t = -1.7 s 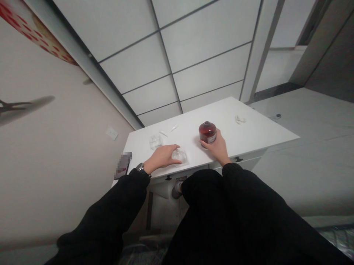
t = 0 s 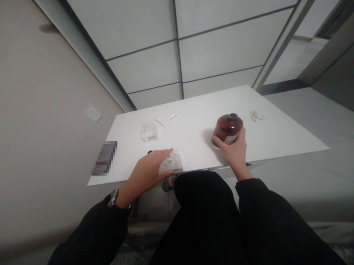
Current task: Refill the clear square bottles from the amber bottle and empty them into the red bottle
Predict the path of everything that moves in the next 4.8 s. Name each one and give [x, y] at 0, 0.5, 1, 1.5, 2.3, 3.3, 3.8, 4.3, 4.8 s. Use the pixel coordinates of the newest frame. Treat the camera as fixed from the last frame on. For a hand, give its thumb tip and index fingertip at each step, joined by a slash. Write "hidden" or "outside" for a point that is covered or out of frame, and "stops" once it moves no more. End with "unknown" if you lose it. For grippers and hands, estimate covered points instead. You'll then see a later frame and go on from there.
amber bottle: [228, 130] [216, 132] [199, 139] [194, 138] [192, 137] [191, 134] stops
clear square glass bottle: [171, 161] [180, 151] stops
left hand: [173, 171]/[174, 151] [181, 158]/[179, 140] [182, 161]/[177, 142] [183, 162]/[174, 143] [182, 161]/[173, 142] [182, 161]/[173, 143] [182, 161]/[173, 143] [182, 161]/[175, 149] [181, 160]/[176, 149]
right hand: [213, 136]/[230, 123] [203, 143]/[218, 122] [205, 141]/[197, 126] [206, 138]/[189, 125] [205, 137]/[185, 124] [205, 134]/[182, 122] [207, 133]/[182, 121] [206, 133]/[181, 121] [203, 133]/[182, 121]

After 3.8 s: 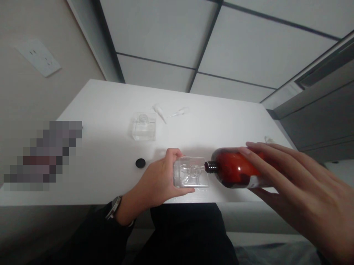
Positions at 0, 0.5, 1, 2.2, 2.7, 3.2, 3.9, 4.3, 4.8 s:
amber bottle: [239, 167] [240, 167] [240, 167] [243, 166] [245, 166] stops
left hand: [190, 190]/[181, 157] [191, 189]/[184, 169] [190, 188]/[186, 169] [191, 190]/[181, 156] stops
right hand: [256, 169]/[247, 148] [255, 169]/[245, 146] [256, 169]/[243, 145] [258, 168]/[249, 147] [262, 171]/[255, 147] [268, 171]/[254, 147] [268, 172]/[258, 148] stops

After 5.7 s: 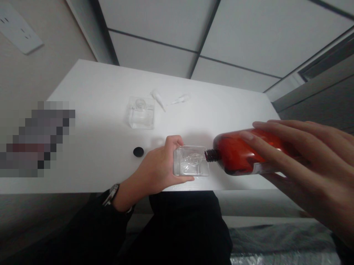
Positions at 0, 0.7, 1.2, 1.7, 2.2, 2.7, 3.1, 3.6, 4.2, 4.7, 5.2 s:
amber bottle: [246, 152] [247, 152] [248, 151] [247, 151] [245, 150] [241, 149] [238, 149] [235, 148] [232, 150] [231, 159] [234, 122]
left hand: [190, 179]/[182, 144] [191, 178]/[182, 144] [191, 178]/[185, 150] [191, 178]/[183, 147] [192, 178]/[183, 146] [192, 180]/[183, 148] [192, 179]/[184, 147] [192, 178]/[185, 147] [191, 177]/[186, 146] [189, 179]/[185, 145] [182, 170]/[186, 140]
right hand: [262, 158]/[254, 132] [266, 158]/[253, 138] [269, 156]/[251, 139] [272, 159]/[249, 142] [269, 159]/[242, 142] [273, 155]/[236, 141] [283, 153]/[234, 142] [281, 162]/[230, 144] [276, 170]/[224, 149] [244, 162]/[234, 137] [220, 134]/[235, 108]

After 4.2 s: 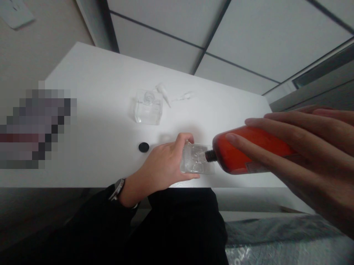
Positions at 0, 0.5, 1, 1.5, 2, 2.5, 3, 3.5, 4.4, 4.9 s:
amber bottle: [246, 150] [241, 158] [241, 122] stops
crumpled white tissue: hidden [271, 134] [271, 134] [273, 137] [289, 163] [206, 134] [183, 140] [189, 146] [180, 145] [268, 162]
left hand: [195, 175]/[191, 144] [193, 176]/[191, 143] [186, 167]/[193, 137] [189, 174]/[191, 133] [207, 198]/[203, 161] [209, 148]/[191, 132] [185, 142]/[194, 137] [180, 154]/[197, 149] [188, 145]/[181, 128] [210, 171]/[208, 123]
right hand: [287, 170]/[243, 149] [250, 161]/[248, 137] [226, 133]/[241, 109] [272, 138]/[265, 133] [303, 170]/[281, 154] [247, 165]/[245, 143] [196, 172]/[199, 145] [195, 171]/[201, 145] [213, 164]/[229, 137] [262, 165]/[261, 156]

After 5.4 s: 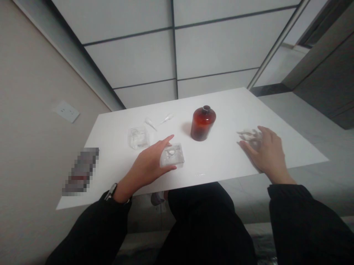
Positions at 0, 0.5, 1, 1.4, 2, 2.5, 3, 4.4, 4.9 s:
clear square glass bottle: [139, 138] hidden hidden hidden [145, 136] [148, 134] [149, 136] [146, 142] [146, 142]
clear square glass bottle: [173, 155] [164, 131] [164, 131] [163, 132] [163, 137] stops
black screw cap: [140, 165] [140, 165] [140, 165] [140, 165] [140, 165] [140, 165] [140, 165] [166, 164] [194, 139]
left hand: [173, 165]/[172, 136] [167, 138]/[166, 114] [165, 136]/[168, 115] [163, 139]/[165, 115] [151, 145]/[149, 116] [157, 140]/[155, 113] [158, 139]/[155, 116] [166, 168]/[171, 161] [194, 143]/[202, 137]
right hand: [240, 140]/[254, 126] [246, 141]/[245, 135] [246, 140]/[246, 136] [246, 141]/[246, 137] [244, 141]/[247, 136] stops

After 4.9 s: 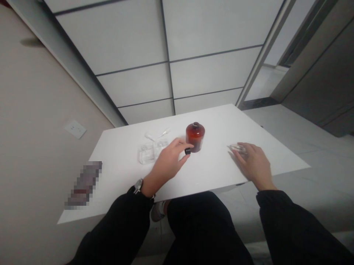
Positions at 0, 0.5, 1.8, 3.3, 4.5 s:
amber bottle: [195, 137] [190, 138] [185, 141] [191, 140] [191, 141]
black screw cap: [188, 151] [190, 122] hidden [192, 128] [193, 128]
white spray pump insert: [150, 137] hidden hidden [141, 130] [142, 148]
left hand: [188, 154]/[194, 149] [190, 124]/[194, 121] [191, 131]/[191, 127] [148, 130]/[146, 128] [145, 151]/[148, 144]
right hand: [235, 150]/[237, 145] [184, 140]/[190, 122] [179, 143]/[183, 127] [184, 144]/[191, 126] [218, 147]/[216, 141]

